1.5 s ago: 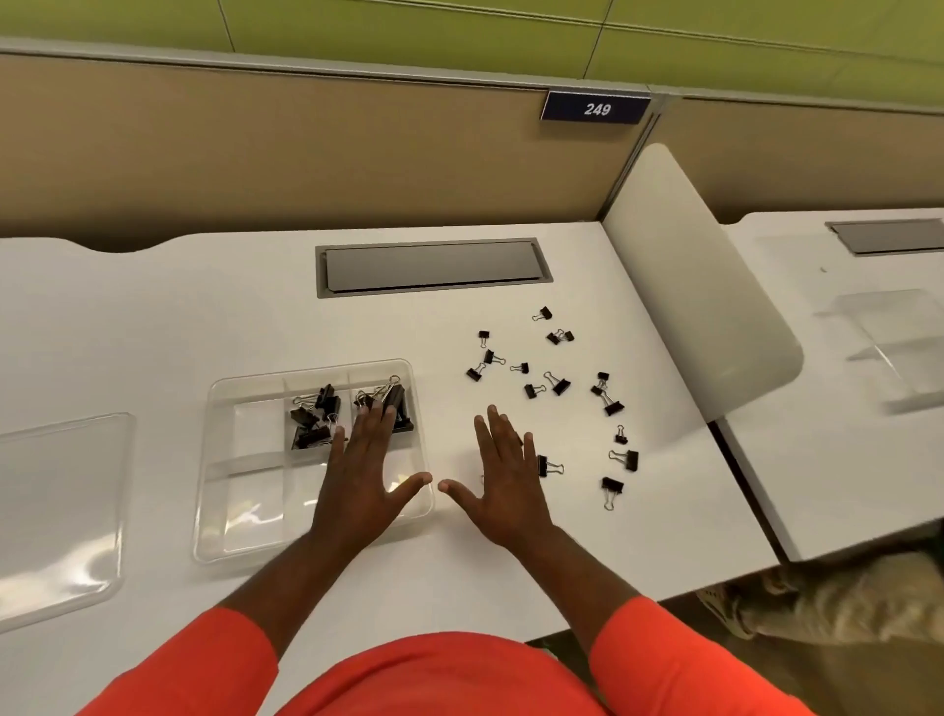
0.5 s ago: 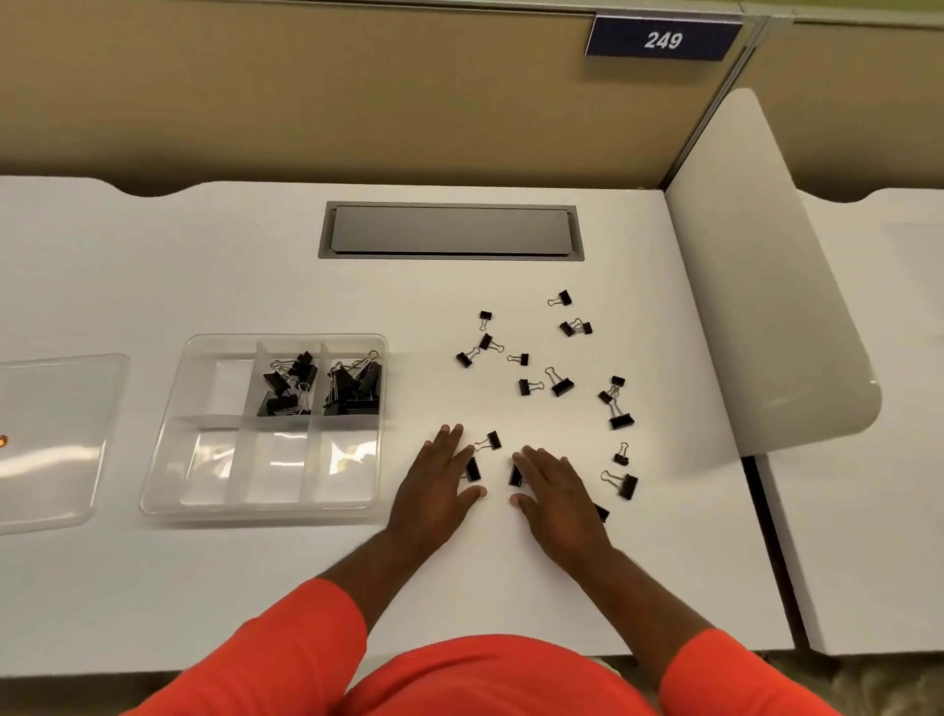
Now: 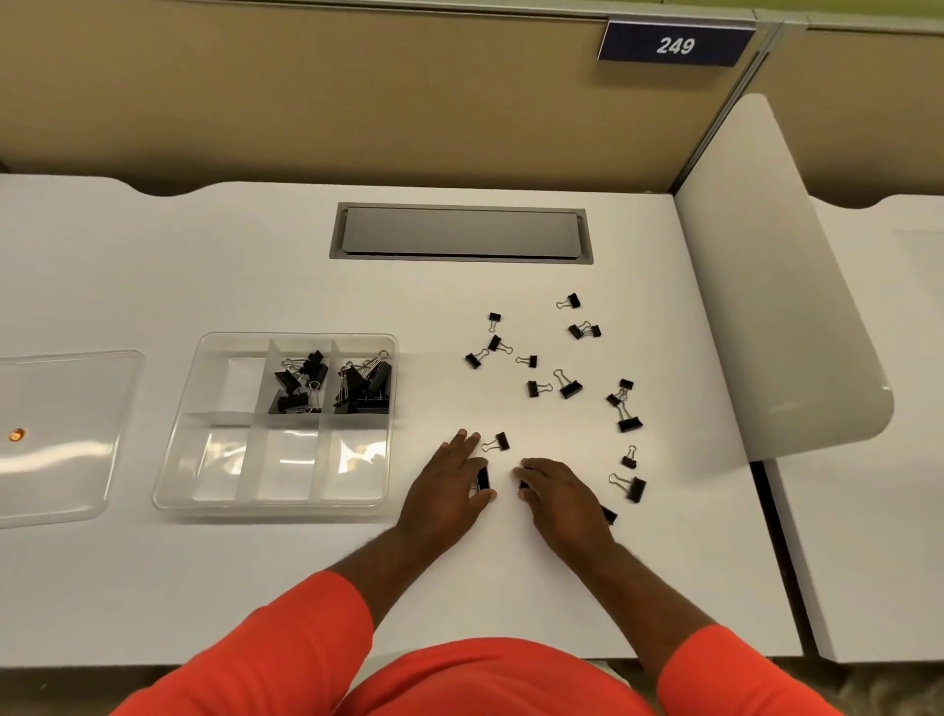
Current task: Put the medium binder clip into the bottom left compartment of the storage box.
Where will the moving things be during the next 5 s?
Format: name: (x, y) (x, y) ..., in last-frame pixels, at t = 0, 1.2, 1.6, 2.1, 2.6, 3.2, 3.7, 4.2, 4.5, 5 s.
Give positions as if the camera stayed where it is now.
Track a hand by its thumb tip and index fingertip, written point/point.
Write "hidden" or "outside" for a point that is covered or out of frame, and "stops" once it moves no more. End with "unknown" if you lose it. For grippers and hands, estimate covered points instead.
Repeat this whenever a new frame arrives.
medium black binder clip: (482, 477) (350, 476) stops
medium black binder clip: (524, 481) (383, 456) (345, 440) stops
medium black binder clip: (609, 515) (609, 515) (609, 515) (609, 515) (609, 515) (609, 515) (606, 517) (588, 507) (586, 509) (543, 494)
medium black binder clip: (634, 489) (634, 489) (634, 489) (634, 489) (634, 489) (634, 489) (633, 504) (627, 512) (630, 514) (582, 484)
left hand: (491, 487)/(483, 459) (333, 487)/(324, 441) (313, 488)/(302, 426) (348, 507)/(338, 437) (481, 522)/(467, 447) (590, 538)/(570, 471) (610, 534)/(611, 504) (598, 533)/(588, 493) (592, 533)/(587, 502) (542, 512)/(539, 480)
right hand: (529, 490)/(521, 468) (371, 473)/(363, 441) (343, 467)/(351, 417) (371, 502)/(413, 441) (507, 518)/(547, 461) (630, 525)/(640, 491) (631, 535)/(626, 510) (632, 528)/(628, 503) (638, 530)/(632, 504) (581, 508)/(576, 485)

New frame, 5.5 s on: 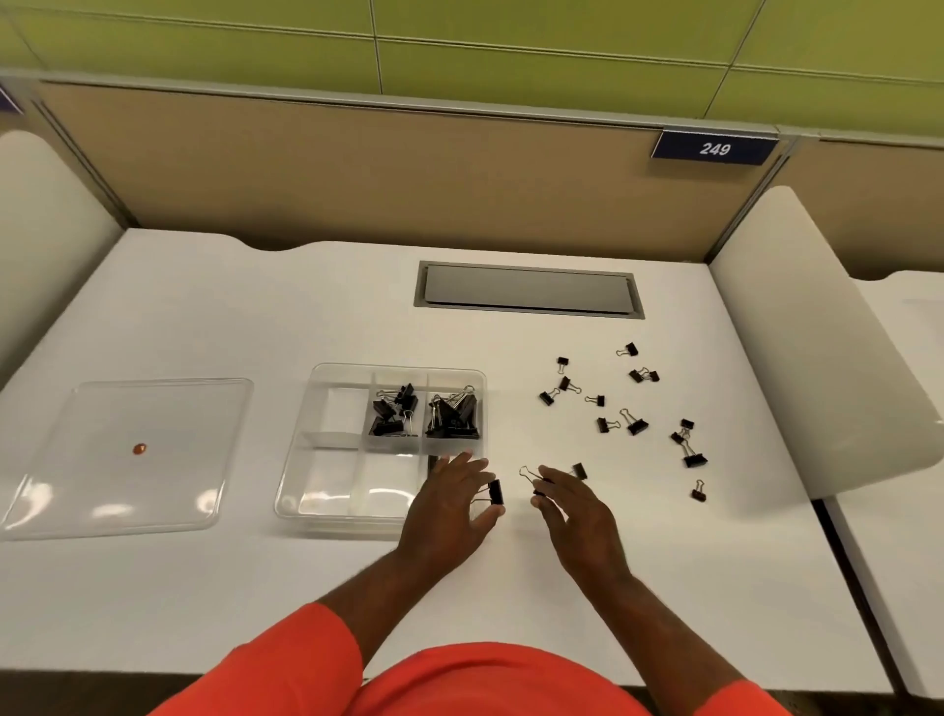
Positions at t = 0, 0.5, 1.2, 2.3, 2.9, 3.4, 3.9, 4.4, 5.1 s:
medium black binder clip: (496, 492) (445, 497) hidden (446, 496) stops
medium black binder clip: (537, 484) (482, 487) hidden (457, 479) stops
medium black binder clip: (636, 425) (636, 425) (636, 425) (636, 425) (636, 430) (628, 451) (621, 471) (602, 486) (545, 485)
medium black binder clip: (695, 459) (695, 459) (695, 459) (695, 459) (693, 458) (698, 469) (689, 477) (677, 475) (600, 471)
left hand: (501, 506)/(491, 474) (437, 508)/(426, 457) (491, 514)/(475, 449) (640, 478)/(634, 433) (620, 429)/(642, 415) (640, 439)/(649, 434) (627, 483)/(640, 479) (616, 495)/(615, 474) (563, 488)/(558, 473)
right hand: (539, 504)/(534, 484) (475, 497)/(472, 476) (498, 519)/(534, 461) (681, 477)/(700, 442) (691, 464)/(696, 442) (699, 473)/(697, 449) (693, 483)/(690, 460) (685, 483)/(681, 459) (600, 479)/(602, 456)

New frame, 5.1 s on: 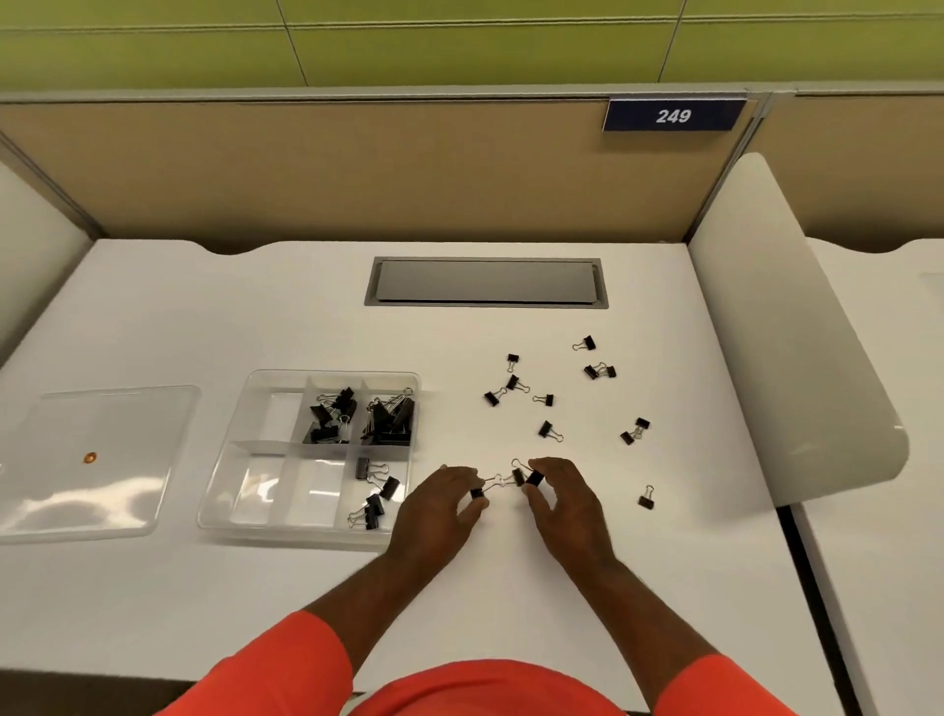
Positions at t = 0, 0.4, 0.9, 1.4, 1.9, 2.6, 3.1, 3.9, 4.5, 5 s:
medium black binder clip: (478, 492) (382, 488) (356, 491) stops
medium black binder clip: (534, 477) (433, 481) (393, 491) (396, 504) (396, 504) (396, 504) (396, 504) hidden hidden hidden
small black binder clip: (518, 475) (518, 475) (518, 475) (518, 475) (518, 475) (516, 480) (509, 488) (451, 504) (321, 493) (298, 498)
small black binder clip: (546, 428) (546, 428) (546, 428) (546, 428) (546, 428) (546, 428) (540, 446) (503, 489) (378, 490) hidden
left hand: (479, 499)/(476, 483) (372, 501)/(364, 473) (334, 514)/(326, 466) (389, 528)/(384, 472) (512, 503)/(504, 454) (521, 487)/(520, 465) (514, 490)/(514, 471) (450, 515)/(452, 493) (307, 507)/(307, 485) (282, 517)/(272, 470)
right hand: (523, 488)/(527, 464) (412, 495)/(418, 469) (362, 502)/(372, 470) (416, 527)/(437, 486) (546, 517)/(563, 480) (555, 463)/(556, 429) (545, 468)/(535, 446) (508, 499)/(496, 485) (370, 500)/(358, 486) (310, 499)/(302, 484)

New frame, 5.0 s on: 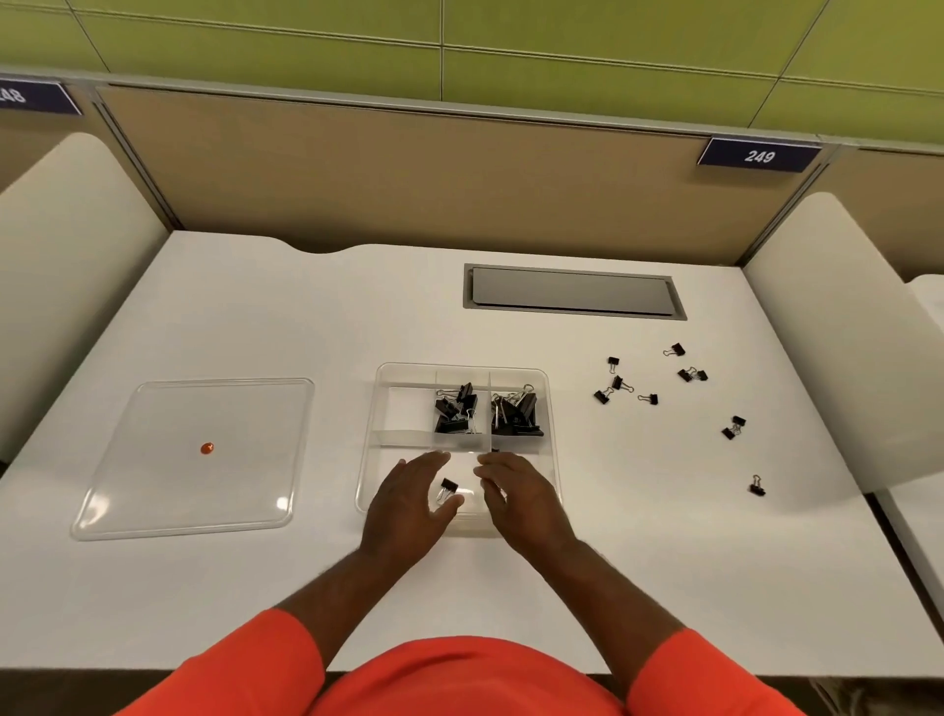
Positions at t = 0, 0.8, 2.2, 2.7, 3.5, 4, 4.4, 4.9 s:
small black binder clip: (600, 397) (600, 397) (600, 401) (596, 397) (581, 429) (478, 467) (448, 467) (441, 465)
small black binder clip: (618, 382) (618, 382) (618, 382) (610, 394) hidden hidden hidden (469, 470)
left hand: (461, 499)/(444, 455) (551, 488)/(517, 432) (614, 399)/(609, 383) (609, 390)/(606, 383) (599, 427)/(593, 416) (499, 465)/(495, 452) (462, 469)/(451, 446) (449, 477)/(424, 433)
right hand: (486, 482)/(476, 467) (551, 484)/(577, 429) (642, 398)/(642, 377) (623, 397)/(611, 386) (619, 436)/(608, 424) (567, 462)/(556, 450) (523, 465)/(513, 450) (469, 482)/(469, 446)

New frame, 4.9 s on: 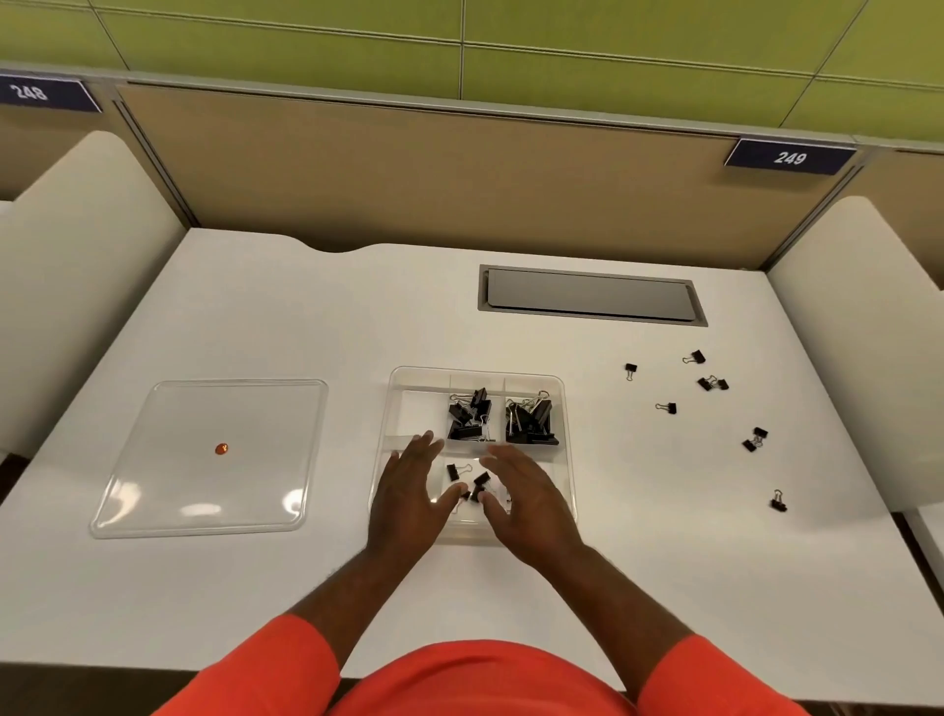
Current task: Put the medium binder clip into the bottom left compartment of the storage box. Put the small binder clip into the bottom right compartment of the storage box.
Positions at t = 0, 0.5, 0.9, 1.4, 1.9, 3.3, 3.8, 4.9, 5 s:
small black binder clip: (698, 356) (698, 356) (698, 356) (698, 356) (698, 356) (688, 394) (661, 458) (457, 488) (457, 488)
small black binder clip: (721, 384) (721, 384) (721, 384) (721, 384) (721, 384) (744, 399) (709, 458) (512, 493) (498, 490)
small black binder clip: (704, 384) (704, 384) (704, 384) (704, 384) (704, 384) (720, 419) stops
left hand: (463, 487)/(438, 441) (502, 485)/(468, 427) (598, 487)/(556, 428) (696, 477)/(652, 425) (697, 415)/(668, 377) (709, 399)/(696, 387) (691, 465)/(676, 449) (478, 509)/(459, 471) (473, 510)/(454, 467)
right hand: (483, 493)/(483, 456) (531, 495)/(558, 435) (631, 498)/(654, 443) (723, 482)/(736, 436) (729, 418)/(723, 389) (755, 410)/(750, 388) (721, 469)/(714, 444) (519, 505)/(511, 476) (505, 500)/(497, 471)

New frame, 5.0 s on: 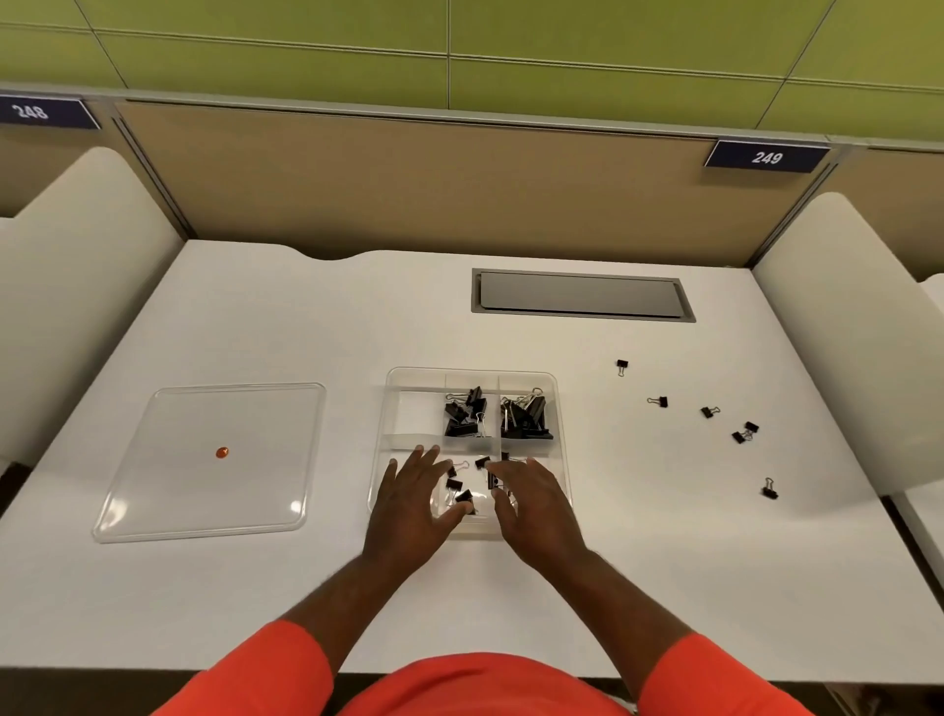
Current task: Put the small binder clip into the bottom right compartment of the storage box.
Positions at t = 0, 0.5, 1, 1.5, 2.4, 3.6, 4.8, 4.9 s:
small black binder clip: (739, 437) (739, 437) (739, 437) (739, 437) (738, 434) (625, 468) (391, 489) (390, 488)
small black binder clip: (769, 492) (769, 492) (769, 492) (769, 490) (770, 487) hidden (425, 476) (418, 480)
left hand: (468, 501)/(449, 461) (487, 501)/(452, 432) (607, 498)/(574, 427) (710, 485)/(684, 428) (744, 439)/(731, 428) (633, 476)/(620, 466) (402, 489)/(379, 459) (401, 487)/(376, 454)
right hand: (499, 491)/(491, 463) (494, 498)/(516, 436) (616, 495)/(644, 442) (741, 501)/(756, 467) (771, 493)/(765, 476) (666, 488)/(649, 468) (428, 483)/(414, 459) (421, 487)/(416, 448)

